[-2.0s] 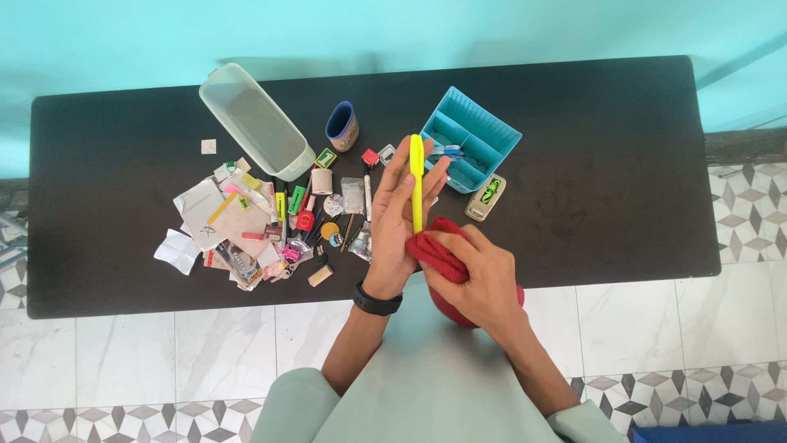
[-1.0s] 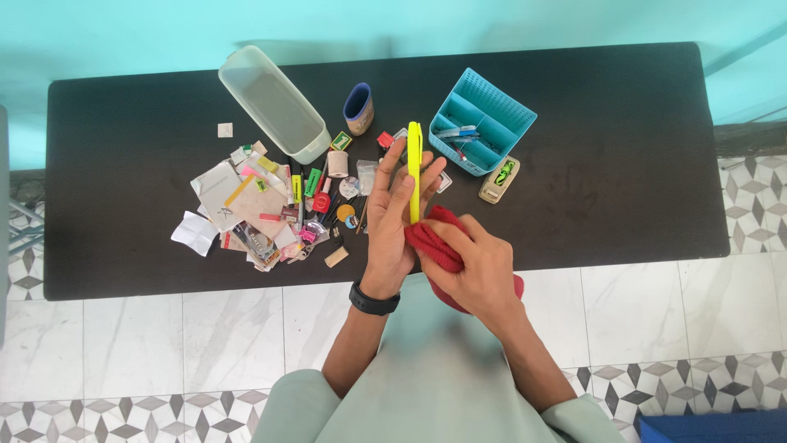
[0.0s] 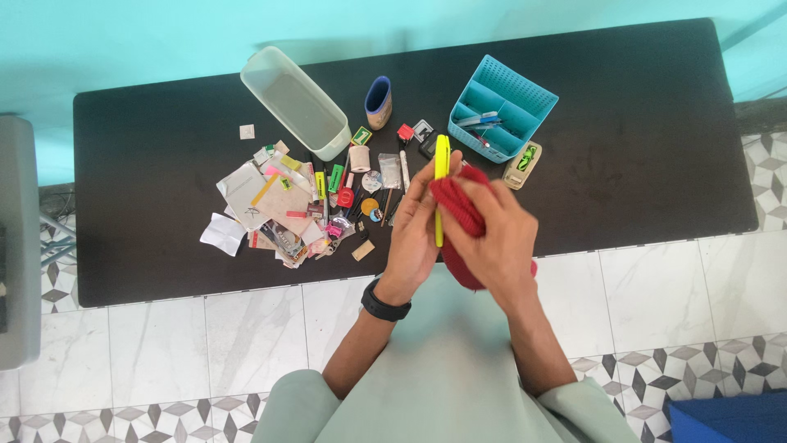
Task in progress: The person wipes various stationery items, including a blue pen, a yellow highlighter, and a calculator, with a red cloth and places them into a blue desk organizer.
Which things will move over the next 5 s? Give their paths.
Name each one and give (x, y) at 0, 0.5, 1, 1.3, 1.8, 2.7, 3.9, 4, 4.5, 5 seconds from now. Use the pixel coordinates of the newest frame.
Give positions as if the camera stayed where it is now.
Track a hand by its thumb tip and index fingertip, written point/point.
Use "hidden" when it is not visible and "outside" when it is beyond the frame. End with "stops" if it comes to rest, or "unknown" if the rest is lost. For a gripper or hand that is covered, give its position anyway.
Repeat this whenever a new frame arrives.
yellow highlighter pen: (440, 190) (431, 194) (435, 179) (432, 164) (476, 160) (487, 163) (501, 118) (492, 124) (465, 134) (466, 132)
red cloth: (465, 219) (447, 229) (446, 192) (448, 235) (507, 173) (525, 170) (467, 201) (467, 199) (454, 206) (455, 195)
left hand: (432, 190)/(443, 159) (411, 184)/(435, 157) (419, 173)/(435, 152) (416, 153)/(445, 132) (472, 162)/(492, 145) (490, 135)/(510, 135) (465, 159)/(459, 152) (475, 155)/(463, 140) (455, 165)/(460, 160) (434, 160)/(435, 157)
right hand: (441, 207)/(456, 178) (428, 215)/(438, 187) (427, 182)/(448, 153) (427, 231)/(438, 205) (496, 146)/(517, 124) (537, 143)/(547, 130) (522, 99)/(526, 94) (507, 108)/(511, 104) (478, 123)/(476, 119) (458, 181)/(464, 171)

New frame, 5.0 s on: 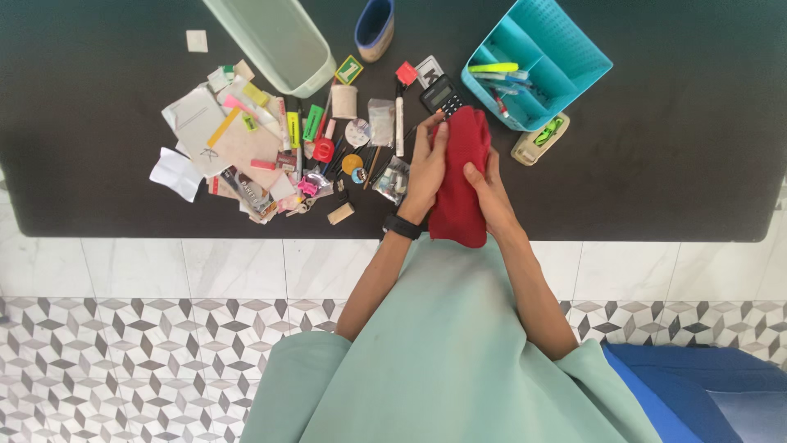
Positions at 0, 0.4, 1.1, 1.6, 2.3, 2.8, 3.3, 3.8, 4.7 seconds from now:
red cloth: (461, 178) (434, 219) (423, 230) (413, 230) (408, 233) (405, 233) (400, 218) (407, 227) (434, 289)
black pen: hidden hidden hidden hidden hidden hidden (351, 154) (391, 161) (408, 305)
left hand: (441, 127)/(443, 116) (405, 166)/(415, 174) (361, 173)/(350, 164) (368, 169)/(363, 170) (356, 158)/(344, 146) (353, 149)/(349, 139) (357, 160)/(354, 157) (388, 178)/(399, 173) (402, 322)/(424, 273)
right hand: (468, 164)/(479, 140) (436, 205)/(444, 177) (428, 218)/(439, 195) (419, 218)/(430, 194) (413, 220)/(423, 199) (410, 219)/(421, 199) (401, 205)/(423, 175) (393, 222)/(424, 175) (425, 302)/(454, 286)

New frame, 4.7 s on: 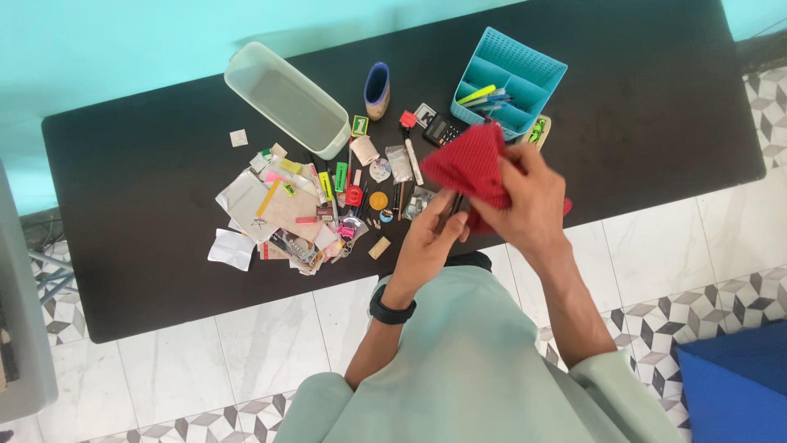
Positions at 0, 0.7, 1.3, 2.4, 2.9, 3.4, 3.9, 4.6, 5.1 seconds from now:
red cloth: (473, 175) (450, 221) (489, 214) (539, 199) (569, 161) (556, 150) (504, 209) (474, 178) (416, 259)
black pen: (457, 202) (470, 152) (502, 145) (527, 113) (550, 107) (510, 95) (486, 138) (436, 207) (402, 177)
left hand: (457, 212)/(462, 176) (432, 223)/(435, 198) (464, 217)/(465, 187) (502, 172)/(512, 149) (519, 156)/(537, 135) (514, 162)/(516, 141) (474, 160)/(485, 131) (425, 200)/(445, 181) (392, 191)/(408, 154)
right hand: (470, 194)/(486, 161) (442, 254)/(453, 223) (479, 242)/(503, 214) (534, 206)/(532, 173) (564, 193)/(579, 156) (555, 175)/(562, 147) (504, 240)/(509, 206) (465, 203)/(481, 163) (413, 294)/(418, 258)

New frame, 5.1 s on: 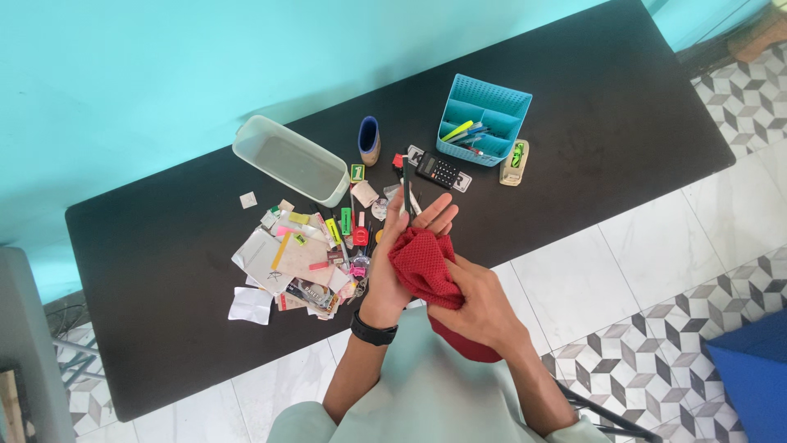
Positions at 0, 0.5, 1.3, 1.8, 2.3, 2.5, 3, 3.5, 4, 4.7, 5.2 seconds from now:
red cloth: (429, 273) (461, 214) (453, 218) (442, 222) (453, 215) (463, 198) (465, 242) (529, 153) (526, 180) (522, 149) (506, 176)
black pen: (407, 203) (431, 231) (446, 170) (422, 149) (426, 234) (441, 242) (446, 164) (489, 169) (496, 111) (492, 175) (472, 118)
left hand: (400, 215)/(409, 184) (432, 238)/(444, 215) (423, 211)/(439, 197) (415, 200)/(430, 178) (421, 206)/(431, 184) (438, 215)/(451, 196) (432, 178)/(442, 145) (479, 182)/(486, 160) (485, 132)/(500, 106) (466, 135)/(489, 117) (452, 151)/(463, 126)
right hand: (431, 306)/(431, 273) (453, 233)/(472, 200) (456, 249)/(467, 219) (432, 230)/(446, 204) (448, 240)/(460, 209) (456, 218)/(472, 188) (468, 270)/(473, 242) (522, 168)/(532, 138) (532, 205)/(532, 178) (519, 168)/(519, 131) (516, 197)/(512, 173)

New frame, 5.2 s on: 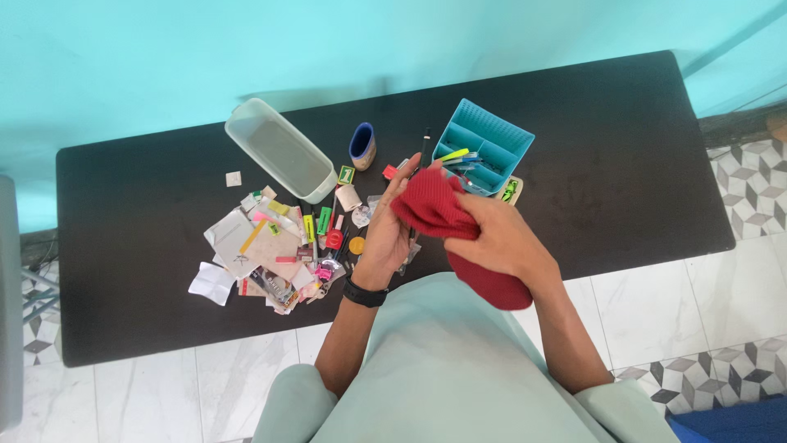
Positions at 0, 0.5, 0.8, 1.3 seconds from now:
red cloth: (443, 218) (434, 179) (419, 224) (441, 172)
black pen: (425, 154) (412, 212) (402, 144) (416, 201)
left hand: (399, 183)/(417, 159) (405, 177)/(413, 154) (384, 150)/(412, 127) (399, 180)/(415, 160)
right hand: (447, 241)/(451, 217) (420, 183)/(432, 154) (415, 247)/(424, 223) (440, 197)/(449, 161)

